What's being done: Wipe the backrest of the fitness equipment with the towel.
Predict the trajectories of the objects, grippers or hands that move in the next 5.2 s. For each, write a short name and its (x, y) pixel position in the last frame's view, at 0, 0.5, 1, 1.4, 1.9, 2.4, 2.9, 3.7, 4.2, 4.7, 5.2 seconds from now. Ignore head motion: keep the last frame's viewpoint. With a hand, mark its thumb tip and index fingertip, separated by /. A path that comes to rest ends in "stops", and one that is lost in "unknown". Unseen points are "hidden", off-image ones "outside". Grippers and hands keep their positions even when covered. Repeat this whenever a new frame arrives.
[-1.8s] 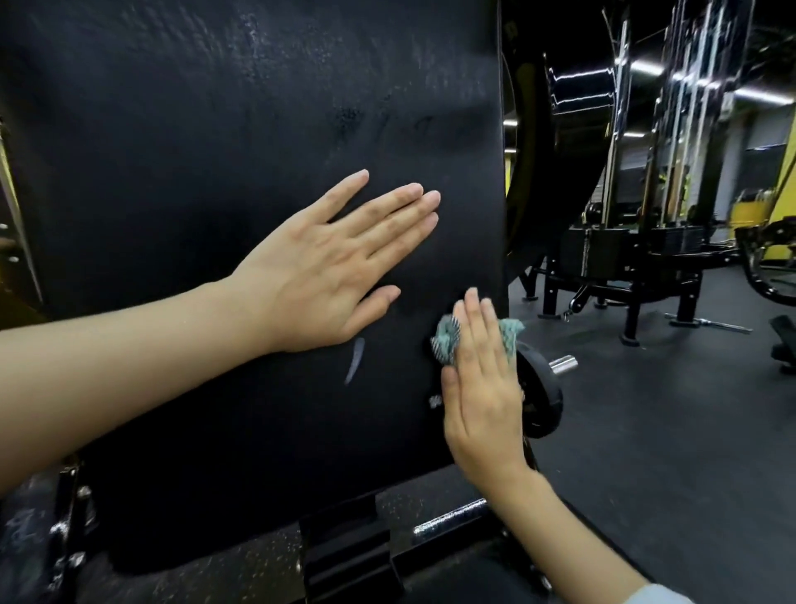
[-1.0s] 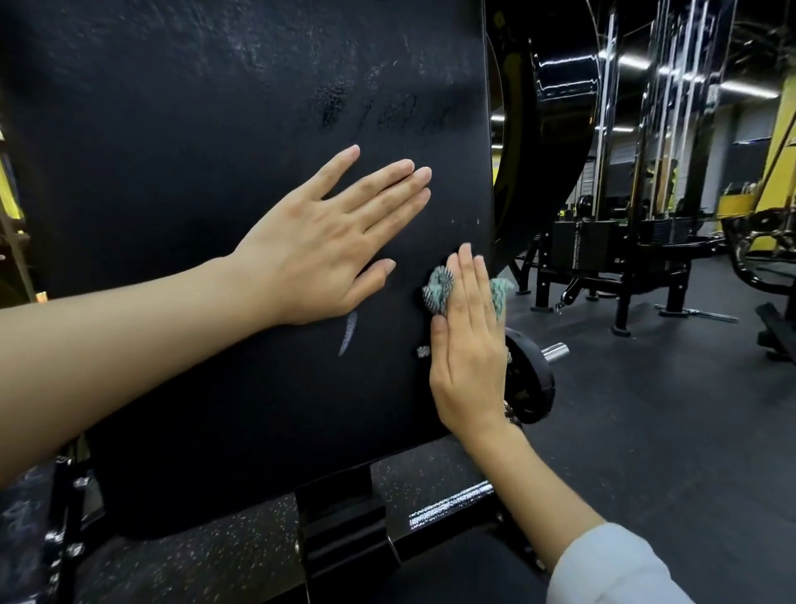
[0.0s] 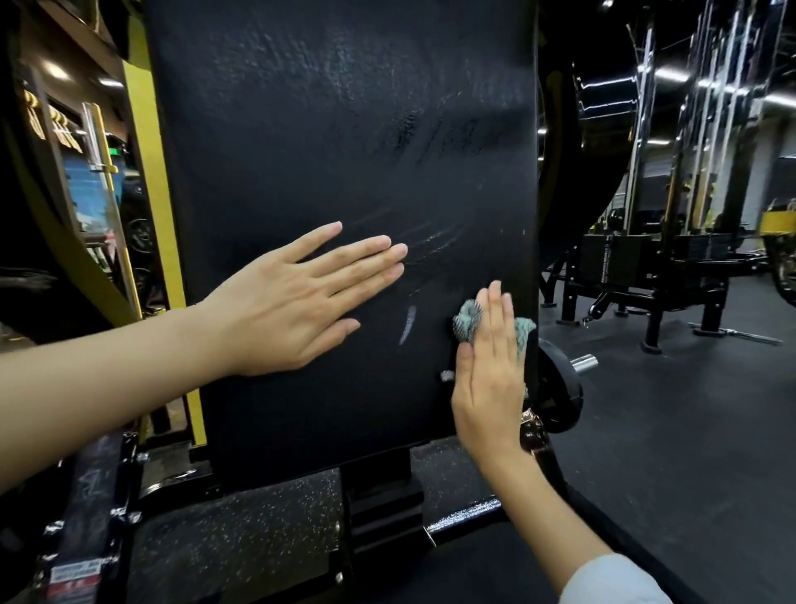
green knitted towel: (493, 329) (515, 232) (462, 271) (452, 299) (448, 316) (330, 335) (446, 315) (455, 316) (360, 335) (386, 333) (344, 350)
left hand: (359, 312)/(395, 254) (361, 312)/(397, 252) (362, 313)/(395, 247) (345, 305)/(393, 247) (337, 266)/(397, 232) (342, 253)/(399, 222) stops
right hand: (470, 339)/(490, 291) (497, 238)/(515, 193) (441, 284)/(451, 233) (427, 308)/(453, 260) (427, 328)/(441, 276) (300, 350)/(318, 291) (418, 322)/(446, 277) (430, 323)/(457, 277) (338, 351)/(348, 293) (358, 344)/(382, 292) (324, 365)/(331, 307)

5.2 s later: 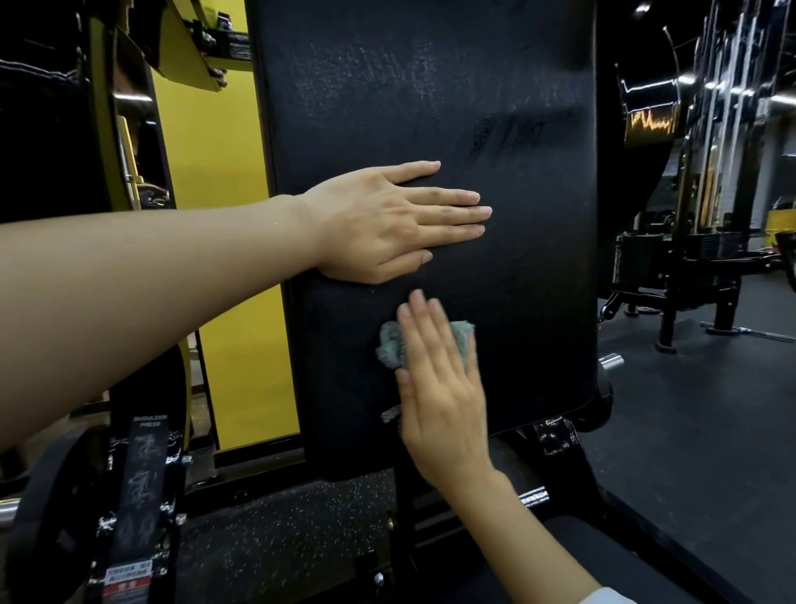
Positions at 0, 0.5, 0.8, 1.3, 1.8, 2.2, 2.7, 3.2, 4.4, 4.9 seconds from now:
green knitted towel: (425, 345) (348, 359) (402, 344) (344, 372) (452, 356) (331, 419) (499, 368) (443, 385) (557, 360) (586, 289)
left hand: (432, 248)/(482, 220) (434, 246)/(485, 219) (434, 246)/(484, 219) (436, 248)/(487, 220) (437, 247)/(487, 221) (441, 245)/(490, 218) (438, 245)/(490, 218) (445, 247)/(492, 218) (467, 278)/(511, 246) (471, 280)/(516, 247)
right hand: (407, 359)/(411, 303) (322, 382)/(324, 317) (388, 363)/(385, 303) (317, 399)/(317, 332) (432, 367)/(441, 315) (312, 441)/(306, 378) (484, 377)/(492, 329) (423, 404)/(423, 350) (545, 375)/(547, 325) (577, 298)/(589, 258)

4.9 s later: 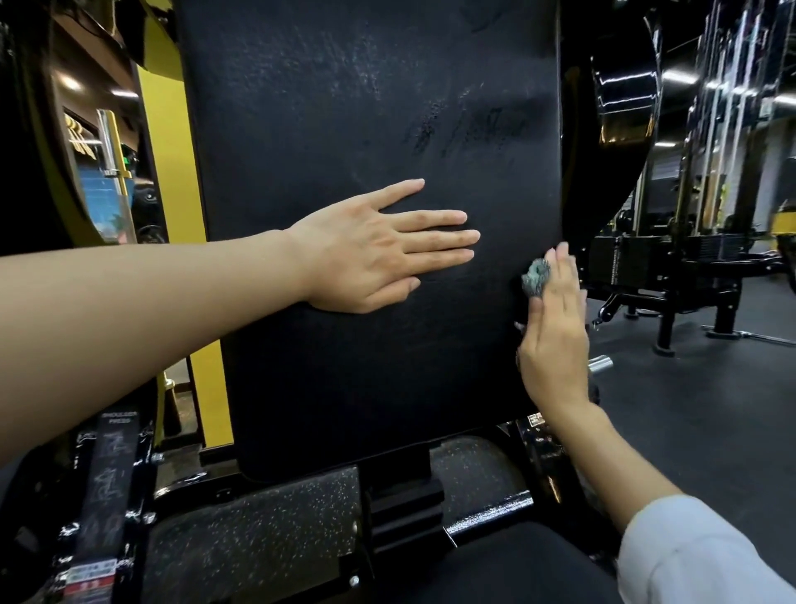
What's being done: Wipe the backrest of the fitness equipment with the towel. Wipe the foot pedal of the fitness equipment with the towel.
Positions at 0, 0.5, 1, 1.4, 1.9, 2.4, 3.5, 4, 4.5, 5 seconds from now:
green knitted towel: (549, 285) (518, 329) (506, 384) (502, 467) (428, 595) outside outside outside outside (442, 588)
left hand: (419, 274)/(469, 240) (424, 277)/(472, 240) (413, 324)/(455, 272) (376, 506)/(413, 444) (402, 597)/(407, 570) (348, 574)/(358, 569) outside/(337, 590) outside/(323, 581) outside/(303, 579) outside/(315, 598)
right hand: (539, 294)/(553, 253) (497, 337)/(500, 288) (512, 356)/(498, 324) (498, 410)/(464, 399) (428, 510)/(383, 502) (397, 564)/(391, 550) outside/(327, 597) (363, 595)/(357, 551) outside (421, 593)/(401, 562)

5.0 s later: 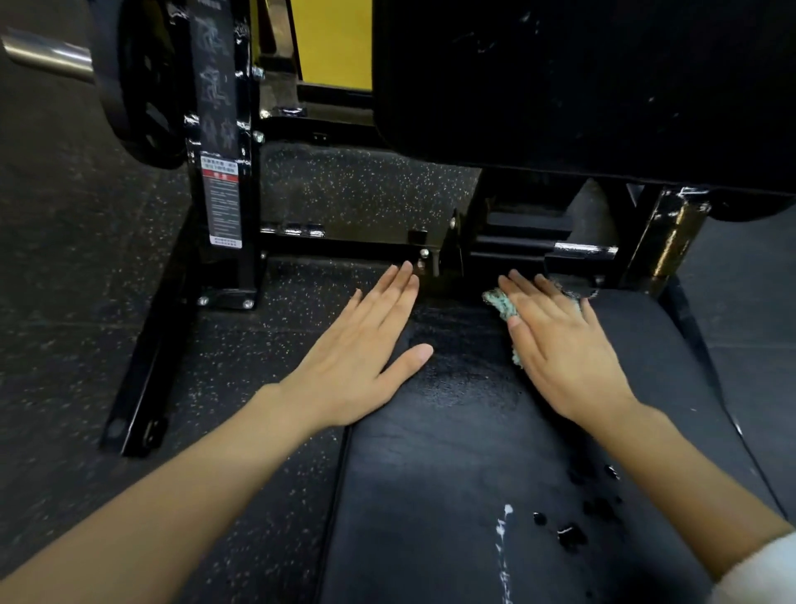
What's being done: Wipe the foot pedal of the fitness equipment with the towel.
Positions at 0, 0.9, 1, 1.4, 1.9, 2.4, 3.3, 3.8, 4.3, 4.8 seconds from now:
green knitted towel: (535, 314) (517, 307) (540, 306) (497, 307) (642, 316) (548, 314) (558, 325) (636, 320) (550, 339) (665, 350)
left hand: (432, 346)/(417, 275) (427, 341)/(416, 279) (429, 340)/(417, 279) (431, 340)/(417, 281) (437, 339)/(427, 284) (435, 338)/(426, 285) (432, 339)/(427, 286) (434, 341)/(427, 287) (443, 348)/(472, 299) (460, 332)/(510, 315)
right hand: (516, 311)/(500, 276) (492, 311)/(481, 275) (514, 307)/(506, 274) (461, 306)/(452, 277) (624, 320)/(609, 289) (532, 323)/(512, 289) (543, 337)/(525, 300) (626, 327)/(606, 299) (528, 347)/(514, 317) (651, 362)/(645, 329)

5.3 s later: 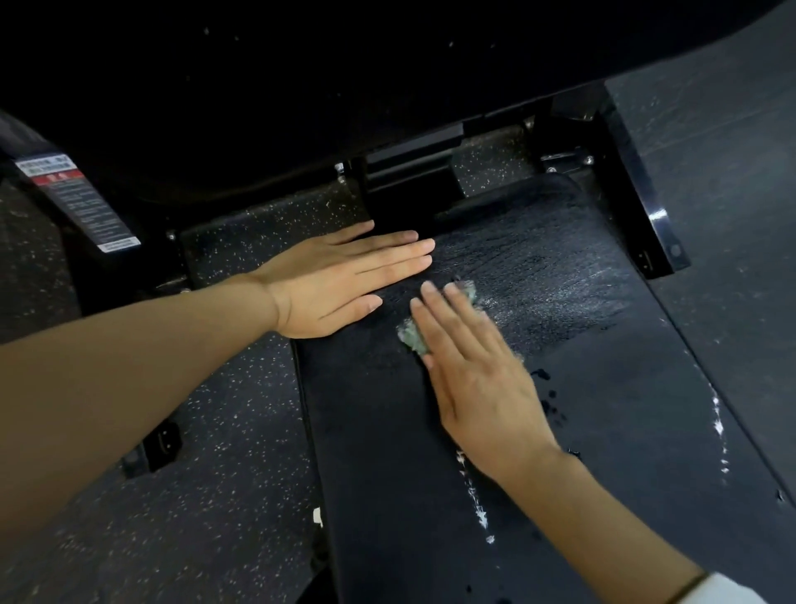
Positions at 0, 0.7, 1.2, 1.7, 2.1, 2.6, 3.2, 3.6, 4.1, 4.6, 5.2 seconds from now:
green knitted towel: (442, 320) (349, 394) (459, 332) (323, 390) (442, 346) (371, 372) (547, 329) (455, 381) (627, 302) (538, 362) (631, 340)
left hand: (380, 292)/(425, 254) (380, 292)/(425, 255) (380, 291)/(423, 255) (380, 290)/(425, 256) (382, 291)/(424, 254) (381, 295)/(424, 254) (413, 321)/(442, 264) (436, 330)/(462, 270) (450, 333)/(470, 271) (470, 334)/(486, 273) (490, 334)/(504, 271)
right hand: (432, 349)/(422, 298) (334, 420)/(335, 365) (448, 345)/(455, 302) (317, 422)/(306, 367) (452, 368)/(432, 318) (370, 407)/(356, 355) (538, 350)/(542, 312) (470, 406)/(440, 357) (622, 324)/(616, 285) (561, 386)/(520, 345) (641, 364)/(614, 323)

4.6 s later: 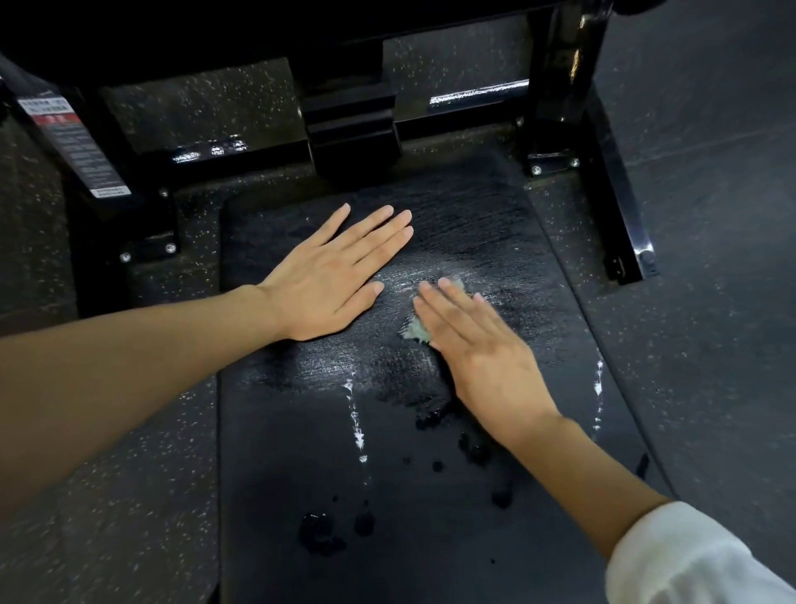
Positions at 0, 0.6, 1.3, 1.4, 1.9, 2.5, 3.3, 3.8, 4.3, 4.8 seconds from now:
green knitted towel: (444, 314) (531, 301) (511, 236) (523, 264) (509, 258) (528, 291) (534, 293) (536, 334) (462, 357) (522, 342)
left hand: (380, 278)/(404, 225) (399, 280)/(421, 226) (410, 282)/(431, 229) (410, 282)/(431, 229) (410, 283)/(432, 228) (414, 286)/(432, 228) (422, 297)/(441, 240) (425, 299)/(447, 243) (409, 315)/(451, 277) (377, 320)/(425, 291)
right hand: (464, 340)/(427, 295) (536, 324)/(520, 286) (510, 259)/(503, 218) (521, 292)/(514, 248) (513, 283)/(499, 236) (531, 314)/(512, 273) (536, 313)/(523, 272) (533, 361)/(527, 311) (488, 401)/(454, 333) (507, 373)/(520, 323)

